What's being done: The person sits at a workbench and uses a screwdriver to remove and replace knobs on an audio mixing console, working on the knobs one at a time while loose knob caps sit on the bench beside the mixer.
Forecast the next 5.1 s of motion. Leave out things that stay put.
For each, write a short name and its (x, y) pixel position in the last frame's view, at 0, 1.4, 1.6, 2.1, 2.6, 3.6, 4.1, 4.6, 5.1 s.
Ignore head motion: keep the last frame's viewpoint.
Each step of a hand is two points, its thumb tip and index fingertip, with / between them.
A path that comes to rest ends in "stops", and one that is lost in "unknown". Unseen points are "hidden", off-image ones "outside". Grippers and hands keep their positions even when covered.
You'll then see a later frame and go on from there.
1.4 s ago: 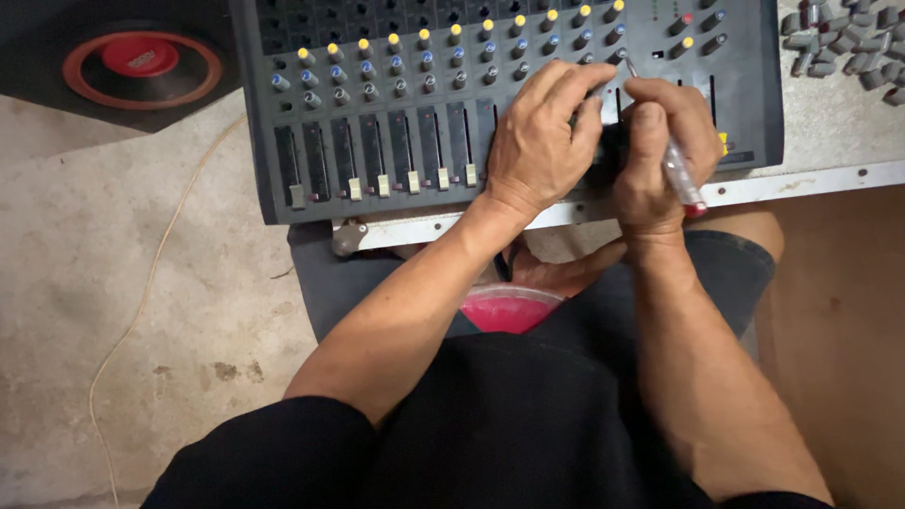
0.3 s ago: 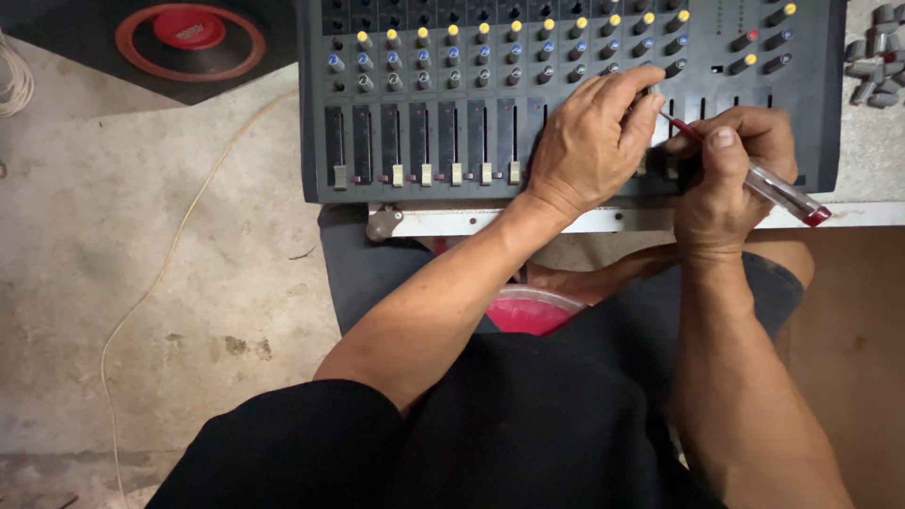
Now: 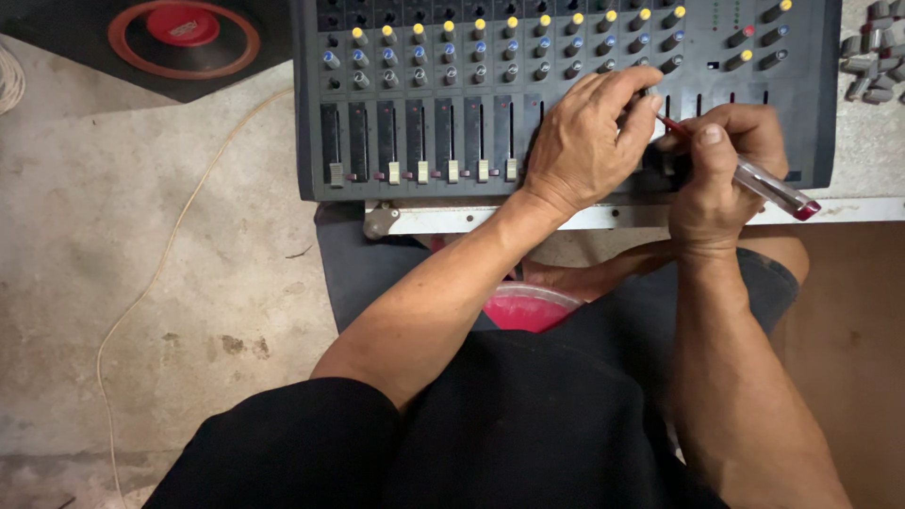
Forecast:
clear-handled screwdriver with red cap: (741, 170) (718, 166) (727, 171) (724, 162) (720, 165) (713, 167) (713, 166) (677, 164) (683, 157)
small gray knob cap: (646, 92) (623, 98) (634, 88) (632, 89) (631, 91) (638, 82) (634, 83) (635, 88) (631, 80)
left hand: (653, 102)/(653, 77) (632, 103)/(644, 74) (636, 100)/(640, 71) (637, 98)/(640, 69) (639, 100)/(639, 79) (627, 90)/(643, 64) (636, 92)/(636, 69) (632, 100)/(638, 71) (630, 100)/(638, 55)
right hand: (716, 125)/(704, 134) (694, 123)/(695, 104) (695, 124)/(674, 131) (697, 125)/(678, 130) (691, 125)/(686, 106) (683, 127)/(680, 109) (676, 129)/(672, 112) (657, 117)/(672, 95) (661, 107)/(668, 90)

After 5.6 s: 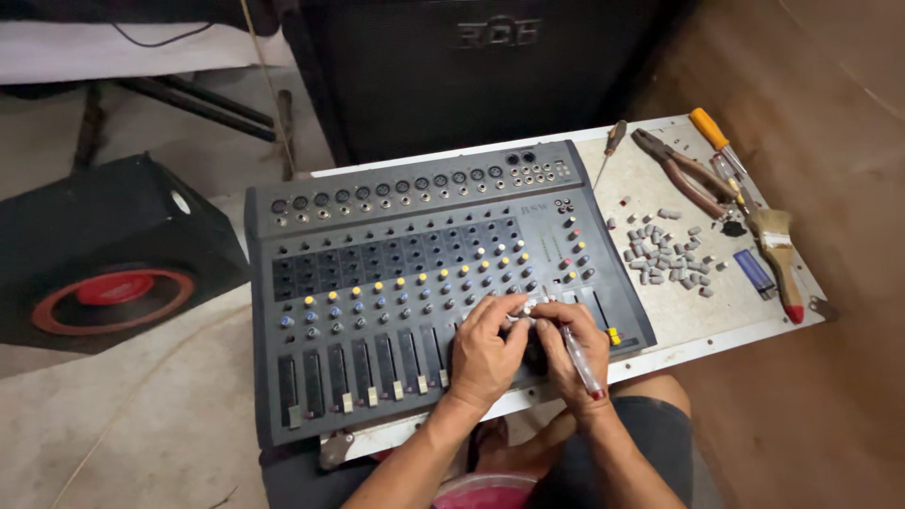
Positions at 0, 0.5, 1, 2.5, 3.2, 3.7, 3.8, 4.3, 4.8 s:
clear-handled screwdriver with red cap: (570, 345) (588, 352) (574, 360) (583, 361) (569, 359) (565, 359) (565, 359) (577, 343) (576, 344)
right hand: (542, 321)/(541, 308) (558, 324)/(548, 311) (546, 339)/(544, 333) (554, 338)/(549, 333) (542, 338)/(542, 333) (538, 335)/(542, 332) (538, 335)/(542, 332) (540, 328)/(550, 325) (538, 327)/(547, 323)

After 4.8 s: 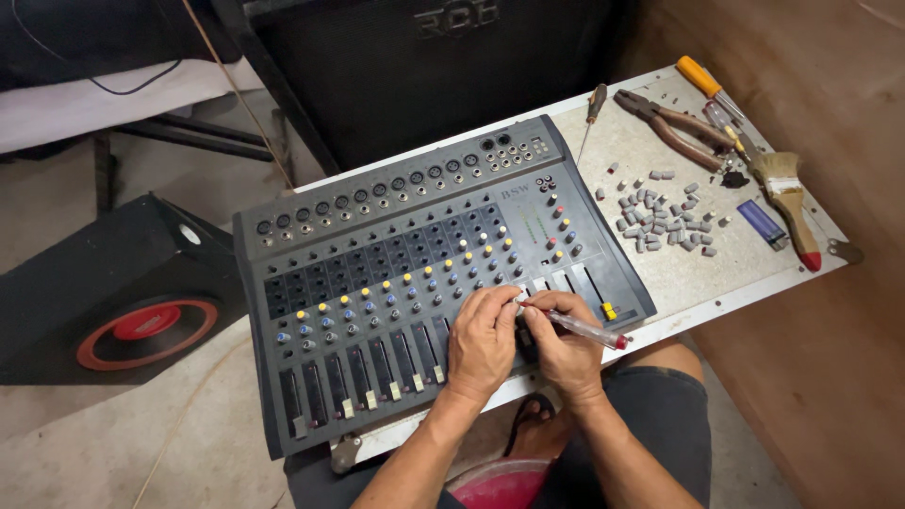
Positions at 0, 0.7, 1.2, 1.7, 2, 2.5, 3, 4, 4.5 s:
clear-handled screwdriver with red cap: (568, 322) (572, 317) (606, 305) (587, 310) (584, 313) (579, 316) (574, 312) (586, 310) (587, 309)
right hand: (529, 310)/(537, 305) (535, 309)/(543, 302) (569, 296)/(573, 294) (551, 306)/(560, 299) (547, 305)/(556, 300) (541, 306)/(551, 301) (537, 307)/(543, 301) (549, 304)/(555, 301) (552, 305)/(558, 301)

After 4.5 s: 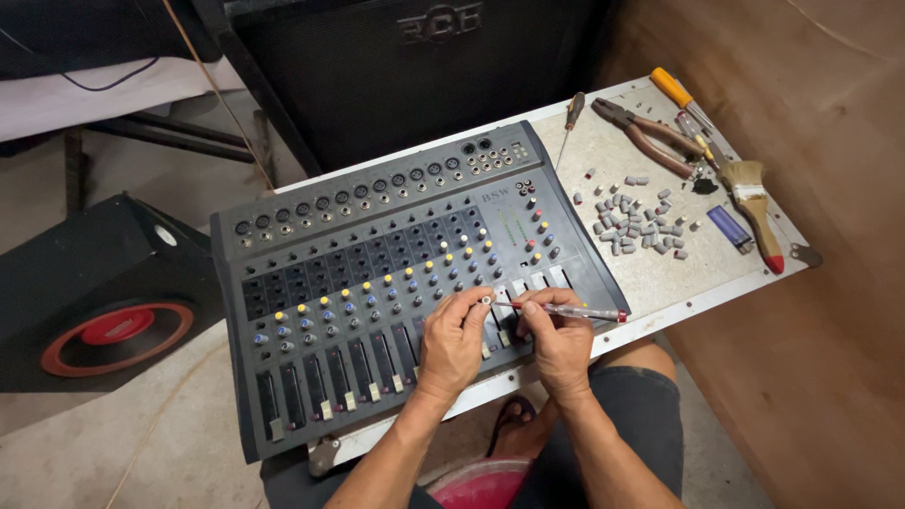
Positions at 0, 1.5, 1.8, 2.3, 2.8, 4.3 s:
clear-handled screwdriver with red cap: (561, 310) (543, 316) (545, 315) (545, 326) (560, 327) (565, 348)
small gray knob cap: (486, 300) (490, 306) (491, 306) (487, 309) (483, 331) (489, 336)
left hand: (484, 303)/(487, 291) (487, 311)/(489, 295) (487, 309)/(490, 294) (486, 313)/(490, 300) (471, 333)/(476, 322) (472, 331)/(492, 334)
right hand: (528, 306)/(534, 302) (509, 312)/(514, 304) (509, 312)/(516, 303) (506, 318)/(509, 312) (515, 327)/(519, 323) (513, 343)/(522, 334)

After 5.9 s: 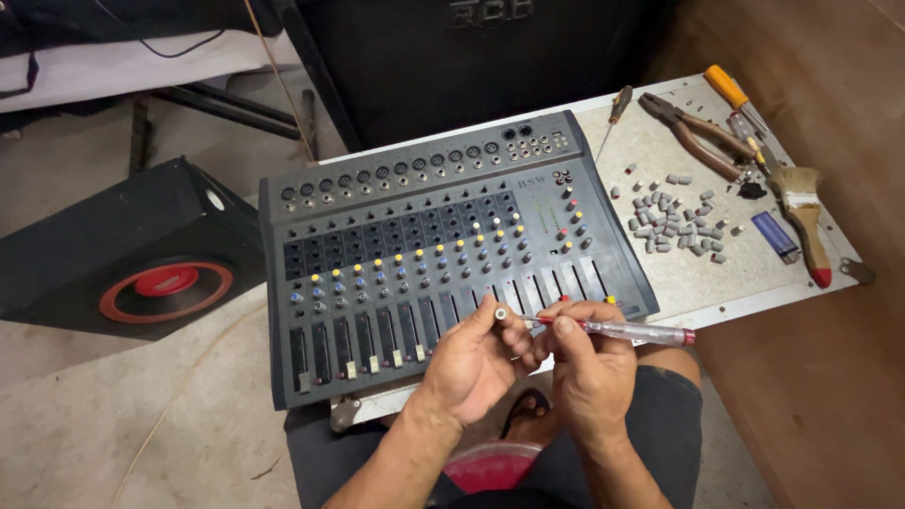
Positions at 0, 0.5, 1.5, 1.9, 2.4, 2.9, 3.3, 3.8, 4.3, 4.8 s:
clear-handled screwdriver with red cap: (608, 328) (587, 354) (570, 348) (567, 348) (564, 348) (565, 347) (599, 336) (547, 322) (529, 334) (530, 336)
small gray knob cap: (501, 314) (505, 314) (508, 321) (506, 321) (505, 322) (506, 321) (492, 313) (485, 304) (491, 307) (493, 310)
left hand: (481, 296)/(502, 327) (484, 299)/(508, 325) (489, 309)/(510, 322) (489, 307)/(508, 320) (489, 307)/(509, 320) (489, 311)/(509, 323) (475, 300)/(490, 322) (468, 298)/(485, 308) (475, 300)/(489, 313) (480, 301)/(496, 313)
right hand: (564, 323)/(568, 315) (534, 336)/(545, 324) (523, 336)/(532, 323) (521, 336)/(529, 323) (521, 337)/(526, 324) (521, 337)/(527, 325) (555, 325)/(563, 316) (519, 300)/(522, 290) (493, 315)/(508, 299) (492, 317)/(508, 304)

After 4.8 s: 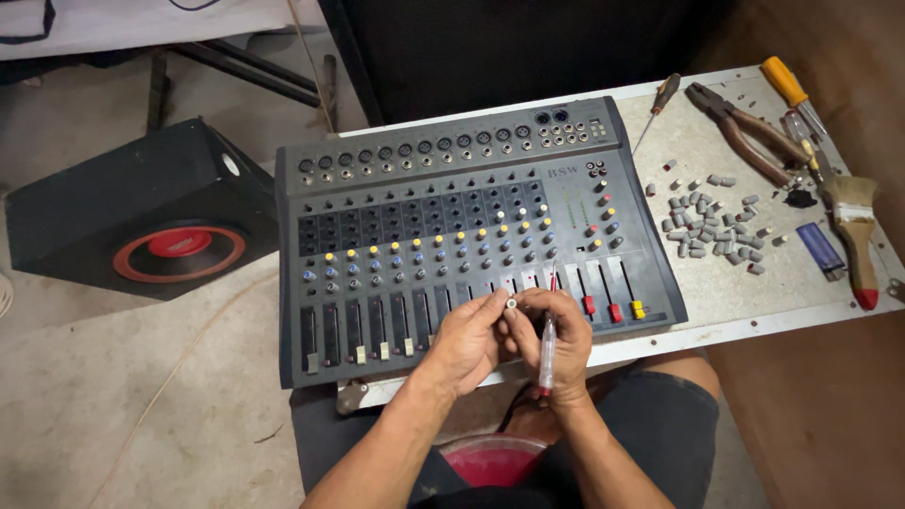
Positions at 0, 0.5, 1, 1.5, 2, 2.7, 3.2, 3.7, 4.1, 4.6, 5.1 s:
clear-handled screwdriver with red cap: (549, 335) (552, 335) (552, 335) (551, 332) (555, 331) (555, 324) (557, 322) (557, 321) (553, 321) (537, 281) (531, 286)
small gray knob cap: (511, 304) (515, 304) (515, 304) (518, 304) (521, 302) (519, 297) (522, 292) (517, 293) (517, 290) (477, 220) (476, 216)
left hand: (498, 293)/(513, 306) (503, 292)/(516, 309) (502, 291)/(515, 308) (501, 294)/(512, 307) (501, 294)/(507, 313) (490, 289)/(515, 294) (504, 307)/(519, 292) (515, 302)/(519, 286) (512, 293)/(512, 285) (474, 221)/(471, 217) (475, 218)/(472, 215)
right hand: (509, 311)/(528, 299) (514, 311)/(533, 300) (517, 312)/(532, 302) (516, 313)/(532, 297) (522, 309)/(536, 298) (529, 303)/(537, 290) (530, 298)/(539, 290) (529, 299)/(537, 292) (525, 295)/(533, 287) (522, 257)/(523, 249) (520, 267)/(520, 257)

